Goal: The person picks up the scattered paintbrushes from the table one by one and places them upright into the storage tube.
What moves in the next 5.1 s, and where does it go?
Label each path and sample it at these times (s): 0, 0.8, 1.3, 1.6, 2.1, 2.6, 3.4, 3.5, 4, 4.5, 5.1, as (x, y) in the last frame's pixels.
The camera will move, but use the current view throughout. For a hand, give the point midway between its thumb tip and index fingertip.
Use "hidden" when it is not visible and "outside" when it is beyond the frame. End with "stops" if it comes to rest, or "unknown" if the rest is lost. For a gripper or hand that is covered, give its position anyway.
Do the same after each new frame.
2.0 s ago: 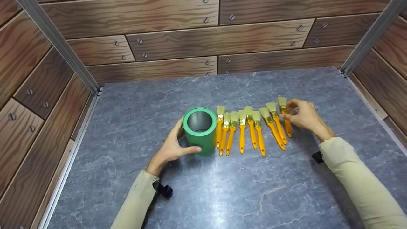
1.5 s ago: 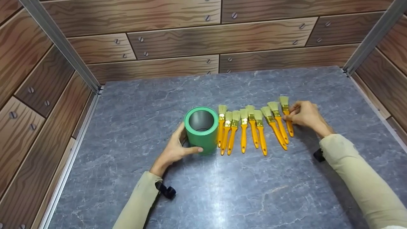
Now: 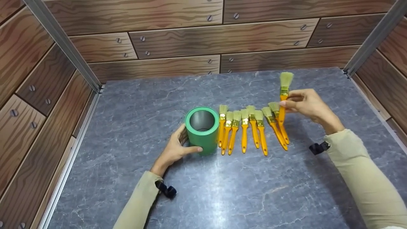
orange-handled paintbrush: (284, 99) (259, 91) (241, 88) (231, 88) (220, 91) (209, 101) (201, 125) stops
right hand: (284, 106) (263, 99) (244, 96) (234, 97) (224, 99) (214, 109) (216, 113) (218, 112) (239, 109) (257, 110) (273, 115)

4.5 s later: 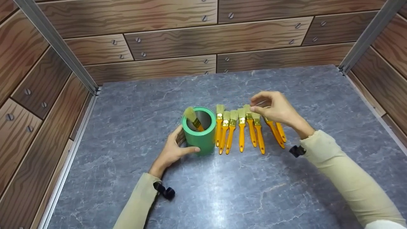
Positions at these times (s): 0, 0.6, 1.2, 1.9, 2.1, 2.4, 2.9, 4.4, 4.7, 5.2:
orange-handled paintbrush: (279, 125) (279, 125) (279, 125) (277, 121) (277, 120) (279, 120) (277, 116) (249, 99) (242, 95) (234, 92)
right hand: (254, 109) (269, 114) (278, 121) (280, 123) (280, 124) (281, 121) (279, 118) (253, 103) (247, 100) (239, 100)

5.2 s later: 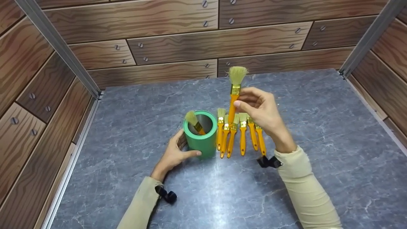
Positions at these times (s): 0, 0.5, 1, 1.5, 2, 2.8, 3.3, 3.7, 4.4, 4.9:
orange-handled paintbrush: (235, 96) (228, 99) (220, 104) (207, 114) (197, 127) stops
right hand: (240, 103) (234, 105) (225, 110) (214, 120) (214, 121) (243, 117) (265, 123) (273, 129) stops

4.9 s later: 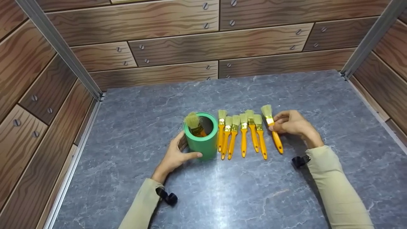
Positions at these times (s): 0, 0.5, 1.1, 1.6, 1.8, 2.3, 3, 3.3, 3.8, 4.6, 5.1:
orange-handled paintbrush: (273, 128) (270, 122) (260, 112) (249, 108) (244, 106) (232, 102) (217, 97) (210, 100) (204, 106) (202, 125) (202, 125)
right hand: (274, 128) (272, 122) (265, 114) (254, 110) (250, 109) (238, 105) (223, 102) (216, 104) (210, 108) (208, 113) (217, 112)

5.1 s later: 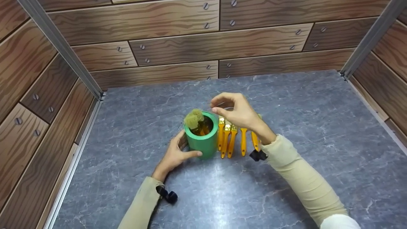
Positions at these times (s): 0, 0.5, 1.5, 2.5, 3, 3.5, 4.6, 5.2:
orange-handled paintbrush: (261, 136) (261, 136) (261, 136) (263, 136) (263, 135) (265, 132) (263, 111) (252, 102)
right hand: (217, 111) (234, 115) (257, 133) (267, 139) (267, 140) (269, 138) (266, 119) (256, 111)

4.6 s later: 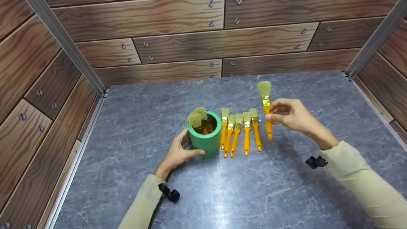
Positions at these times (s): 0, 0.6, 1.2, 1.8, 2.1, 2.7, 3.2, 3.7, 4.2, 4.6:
orange-handled paintbrush: (267, 111) (257, 101) (239, 97) (226, 98) (220, 99) (211, 108) (200, 128) stops
right hand: (270, 118) (260, 111) (245, 108) (232, 109) (226, 109) (217, 118) (214, 122) (224, 120) (238, 123) (247, 126)

